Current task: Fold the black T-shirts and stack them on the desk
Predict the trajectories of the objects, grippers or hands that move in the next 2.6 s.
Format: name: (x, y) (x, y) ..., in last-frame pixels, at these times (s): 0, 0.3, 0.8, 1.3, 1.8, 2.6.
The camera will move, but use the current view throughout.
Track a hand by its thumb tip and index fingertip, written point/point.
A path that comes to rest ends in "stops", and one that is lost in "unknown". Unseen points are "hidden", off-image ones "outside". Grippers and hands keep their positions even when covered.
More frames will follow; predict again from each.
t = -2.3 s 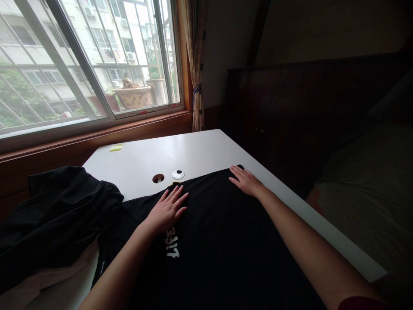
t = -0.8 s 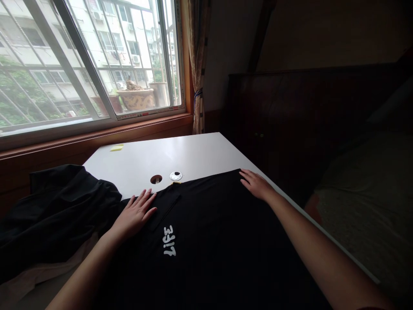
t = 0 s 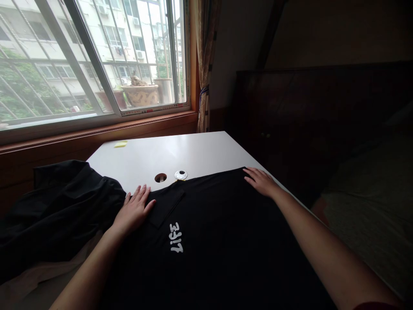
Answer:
left hand: (154, 202)/(151, 188) (147, 201)/(143, 189) (143, 198)/(140, 187) (143, 196)/(139, 186) unknown
right hand: (246, 178)/(244, 169) (245, 177)/(245, 168) (247, 175)/(244, 168) (237, 177)/(235, 167) (220, 218)/(216, 198) (271, 198)/(267, 188)

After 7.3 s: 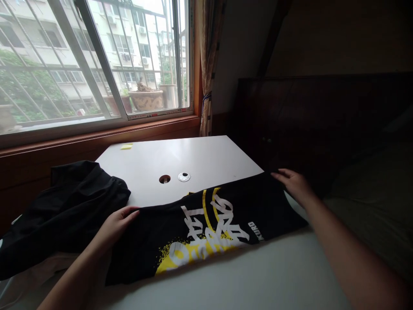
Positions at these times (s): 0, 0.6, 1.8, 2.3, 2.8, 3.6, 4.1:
black T-shirt with white and yellow print: (206, 228) (206, 228) (206, 232) (206, 238) (202, 243) stops
right hand: (273, 174)/(275, 171) (263, 182)/(266, 178) (287, 204)/(286, 189) (286, 207)/(286, 193) (280, 204)/(278, 194) (264, 184)/(263, 185) (259, 184)/(256, 177)

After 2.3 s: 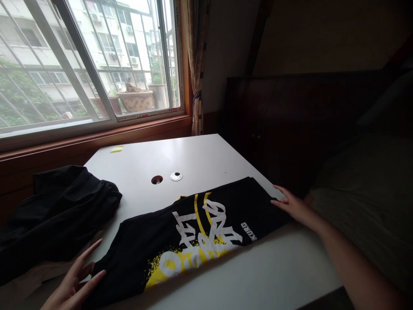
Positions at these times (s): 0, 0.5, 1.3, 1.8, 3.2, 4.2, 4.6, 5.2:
right hand: (273, 199)/(274, 186) (268, 197)/(266, 187) (253, 179)/(252, 179) (248, 179)/(245, 173) (255, 187)/(254, 180) stops

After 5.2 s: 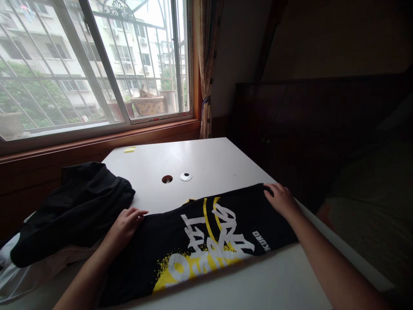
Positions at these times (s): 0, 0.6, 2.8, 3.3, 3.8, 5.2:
black T-shirt with white and yellow print: (207, 238) (207, 237) (219, 230) (221, 229) (183, 235) (197, 238)
left hand: (143, 218)/(149, 214) (183, 256)/(190, 228) (151, 226)/(154, 208) (147, 218)/(149, 206) (143, 215)/(147, 208) (163, 216)/(165, 217)
right hand: (267, 191)/(264, 186) (266, 191)/(264, 186) (287, 196)/(292, 200) (285, 192)/(287, 193) (148, 300)/(156, 274) (222, 262)/(210, 263)

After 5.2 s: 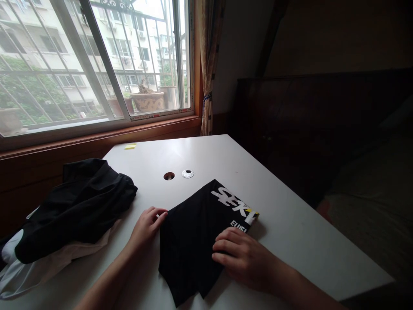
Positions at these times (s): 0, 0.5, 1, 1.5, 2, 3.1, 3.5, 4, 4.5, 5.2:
black T-shirt with white and yellow print: (201, 234) (199, 237) (199, 238) (198, 238) (193, 245) (196, 244) (196, 244) (197, 243) (227, 244) (223, 245)
left hand: (166, 213)/(168, 214) (165, 215)/(163, 219) (168, 217)/(167, 219) (166, 213)/(163, 213) (151, 220)/(156, 216) (187, 249)/(196, 227) (184, 245)/(193, 225) (176, 236)/(187, 226) (187, 279)/(207, 274) (170, 206)/(172, 205)
right hand: (227, 257)/(215, 259) (223, 273)/(223, 278) (213, 278)/(211, 280) (213, 267)/(205, 264) outside (207, 188)/(205, 178) (227, 203)/(224, 195) (243, 218)/(249, 219) (220, 187)/(220, 188) (216, 188)/(214, 189)

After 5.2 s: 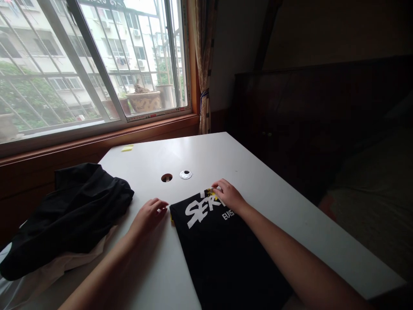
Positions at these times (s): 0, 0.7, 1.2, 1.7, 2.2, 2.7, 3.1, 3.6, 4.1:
left hand: (166, 210)/(169, 209) (169, 208)/(169, 211) (166, 209)/(169, 209) (168, 209)/(169, 211) (168, 206)/(171, 203) (176, 205)/(175, 206) (170, 202)/(171, 204) (190, 221)/(190, 203) (171, 209)/(172, 196)
right hand: (214, 189)/(213, 190) (216, 189)/(214, 190) (218, 189)/(215, 190) (218, 190)/(216, 190) (218, 189)/(216, 189) (218, 187)/(216, 188) (220, 185)/(215, 180) (205, 203)/(200, 191) (218, 190)/(214, 183)

